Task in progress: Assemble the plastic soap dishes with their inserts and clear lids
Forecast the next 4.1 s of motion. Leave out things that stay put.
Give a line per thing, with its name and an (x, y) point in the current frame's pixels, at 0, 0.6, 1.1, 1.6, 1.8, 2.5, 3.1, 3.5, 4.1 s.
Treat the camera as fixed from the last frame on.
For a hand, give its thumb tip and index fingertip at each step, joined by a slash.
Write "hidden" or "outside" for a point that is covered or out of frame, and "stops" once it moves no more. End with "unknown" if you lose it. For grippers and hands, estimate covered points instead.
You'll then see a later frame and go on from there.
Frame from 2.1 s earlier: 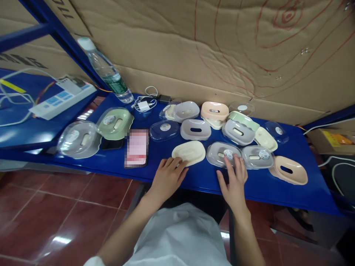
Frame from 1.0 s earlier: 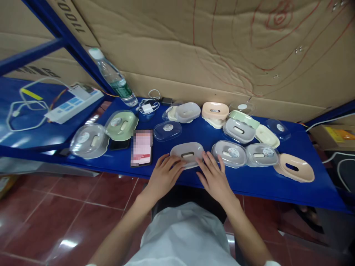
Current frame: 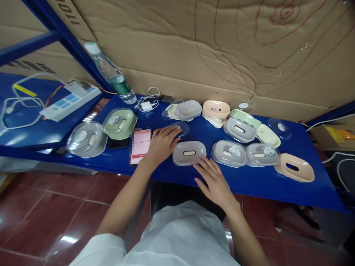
gray slotted soap dish insert: (189, 153) (191, 157) (194, 159) (194, 158) (193, 158) (203, 149) (182, 142) stops
clear soap dish lid: (176, 130) (191, 154) (194, 156) (194, 155) (193, 155) (203, 147) (182, 140) stops
gray soap dish with clear lid: (229, 153) (229, 153) (229, 153) (229, 153) (229, 153) (175, 127) (166, 125) stops
gray slotted soap dish insert: (240, 131) (240, 131) (240, 131) (240, 131) (240, 131) (240, 131) (236, 133) (223, 164) (200, 159)
left hand: (178, 137)/(181, 130) (189, 171)/(198, 161) (187, 173)/(195, 163) (191, 171)/(195, 164) (192, 170)/(194, 163) (191, 153)/(193, 136) (194, 160)/(197, 150) (207, 174)/(213, 168) (190, 172)/(191, 168)
right hand: (198, 178)/(192, 164) (202, 172)/(201, 156) (202, 172)/(202, 158) (203, 171)/(199, 155) (204, 173)/(200, 159) (230, 168)/(236, 152) (234, 148)/(231, 141) (228, 180)/(222, 170) (236, 151)/(232, 145)

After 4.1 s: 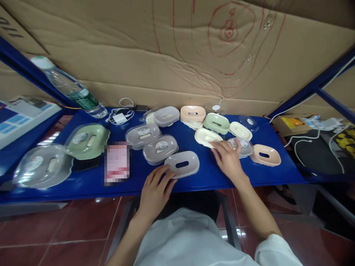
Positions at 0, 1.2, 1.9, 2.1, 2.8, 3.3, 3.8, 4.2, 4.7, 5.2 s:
gray slotted soap dish insert: (182, 164) (194, 170) (183, 168) (180, 167) (186, 170) (186, 171) (188, 165) (195, 142) (200, 144) (200, 144)
clear soap dish lid: hidden (210, 136) (210, 136) (207, 144) (185, 168) (185, 168) (188, 163) (194, 140) (200, 141) (200, 141)
cream soap dish base: (192, 124) (192, 124) (192, 124) (192, 124) (192, 124) (192, 124) (192, 124) (192, 124) (187, 125) (185, 121)
left hand: (173, 179)/(174, 174) (186, 185)/(189, 181) (173, 182)/(175, 178) (170, 182)/(172, 178) (179, 185)/(177, 170) (177, 185)/(178, 172) (178, 184)/(178, 169) (177, 183)/(179, 173) (174, 181)/(178, 176) (172, 180)/(178, 175)
right hand: (214, 150)/(210, 145) (205, 184)/(200, 175) (204, 156)/(208, 141) (203, 156)/(207, 143) (190, 183)/(184, 172) (191, 184)/(182, 177) (192, 177)/(185, 169) (193, 136)/(191, 135) (190, 127)/(191, 127) (195, 116)/(192, 118)

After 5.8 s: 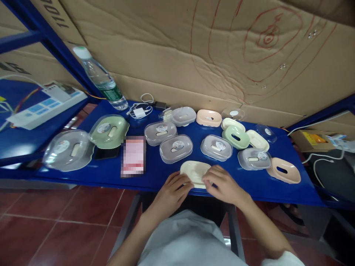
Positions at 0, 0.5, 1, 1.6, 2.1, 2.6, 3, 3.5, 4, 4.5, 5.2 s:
peach slotted soap dish insert: (209, 118) (207, 117) (210, 163) (198, 173) (198, 174) (196, 168) (197, 169) (197, 176) (206, 173) (220, 152) (221, 136)
clear soap dish lid: hidden hidden (209, 123) (209, 123) (206, 121) (208, 118) (201, 166) (198, 173) (206, 171) (220, 150) (220, 134)
gray slotted soap dish insert: (184, 116) (184, 116) (184, 116) (184, 116) (184, 116) (184, 116) (184, 116) (184, 116) (184, 116) (184, 116) (187, 108)
left hand: (188, 188)/(194, 189) (188, 187)/(195, 186) (187, 187)/(190, 178) (182, 188)/(192, 183) (188, 186)/(191, 181) (186, 183)/(192, 172) (186, 181)/(184, 162) (187, 182)/(190, 170) (186, 181)/(189, 169) (183, 129)/(184, 125) (181, 115)/(181, 110)
right hand: (206, 178)/(203, 182) (211, 123)/(208, 120) (211, 180)/(201, 175) (203, 190)/(191, 182) (211, 128)/(206, 123) (207, 130)/(206, 115) (206, 184)/(205, 165) (198, 187)/(195, 170) (205, 185)/(203, 171) (216, 166)/(210, 161) (203, 148)/(192, 141)

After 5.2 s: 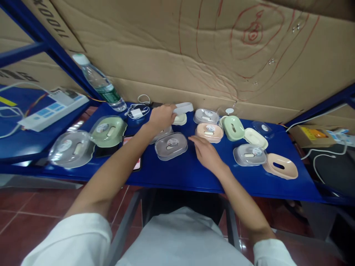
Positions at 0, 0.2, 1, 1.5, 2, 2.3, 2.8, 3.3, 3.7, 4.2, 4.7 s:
gray slotted soap dish insert: (183, 108) (181, 108) (192, 128) (202, 158) (201, 162) (200, 163) (200, 163) (200, 164) (200, 162) (202, 161) (203, 161)
cream soap dish base: (179, 119) (180, 119) (200, 167) (206, 172) hidden hidden hidden hidden hidden hidden hidden
clear soap dish lid: (161, 114) (161, 114) (161, 114) (161, 114) (161, 114) (161, 114) (161, 114) (161, 114) (179, 116) (189, 130) (203, 158)
left hand: (176, 114)/(176, 110) (173, 115)/(174, 109) (183, 138)/(185, 132) (193, 170)/(201, 166) (190, 174)/(200, 171) (191, 174)/(198, 171) (192, 176)/(197, 171) (193, 175)/(197, 170) (177, 121)/(178, 110) (190, 144)/(191, 127) (198, 170)/(201, 156)
right hand: (197, 145)/(187, 139) (186, 127)/(179, 125) (212, 177)/(205, 172) (215, 174)/(221, 159) (211, 175)/(208, 170) (209, 177)/(205, 170) (207, 176)/(203, 169) (203, 178)/(203, 170) (205, 177)/(205, 168) (211, 174)/(218, 160) (211, 173)/(210, 163)

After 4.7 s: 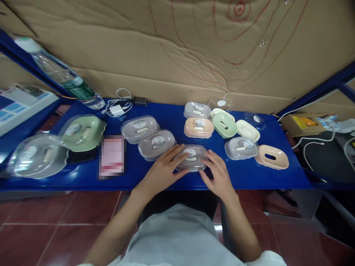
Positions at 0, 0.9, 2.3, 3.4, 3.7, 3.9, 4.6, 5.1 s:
gray slotted soap dish insert: (192, 158) (192, 158) (170, 146) (161, 138) stops
clear soap dish lid: (191, 155) (191, 155) (170, 143) (160, 136) stops
left hand: (187, 168)/(189, 153) (184, 172)/(191, 155) (160, 156)/(158, 139) (162, 165)/(161, 153) (166, 172)/(165, 157) (174, 166)/(179, 155) (175, 179)/(176, 178) (170, 174)/(170, 176)
right hand: (201, 170)/(199, 160) (198, 171)/(197, 158) (188, 162)/(175, 148) (246, 99)/(230, 108) (186, 148)/(173, 145) (179, 160)/(176, 163) (175, 181)/(173, 187) (188, 159)/(181, 159)

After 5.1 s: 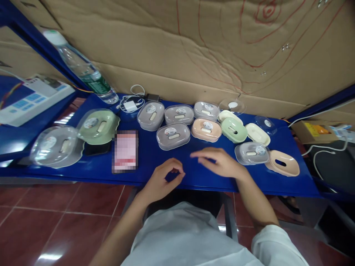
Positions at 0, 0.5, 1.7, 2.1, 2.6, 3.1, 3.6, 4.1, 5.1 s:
green slotted soap dish insert: (234, 129) (233, 122) (234, 130) (234, 130) (234, 130) (236, 120) (188, 161) (188, 165) (185, 165)
cream soap dish base: (226, 115) hidden hidden (241, 110) (195, 173) (188, 163) hidden hidden hidden
clear soap dish lid: (232, 106) (232, 106) (232, 106) (232, 106) (232, 106) (232, 106) (232, 106) (232, 106) (191, 162)
left hand: (183, 172)/(183, 174) (174, 167)/(178, 168) (174, 166)/(177, 168) (176, 169)/(179, 164) (186, 178)/(190, 172) (180, 174)/(184, 160) (179, 176)/(183, 168) (180, 176)/(182, 170) (179, 175)/(178, 160)
right hand: (202, 159)/(195, 159) (238, 110)/(236, 115) (233, 118)/(235, 119) (251, 110)/(247, 106) (206, 149)/(204, 151) (230, 136)/(230, 127) (191, 177)/(184, 168) (219, 142)/(213, 131) (193, 166)/(192, 162)

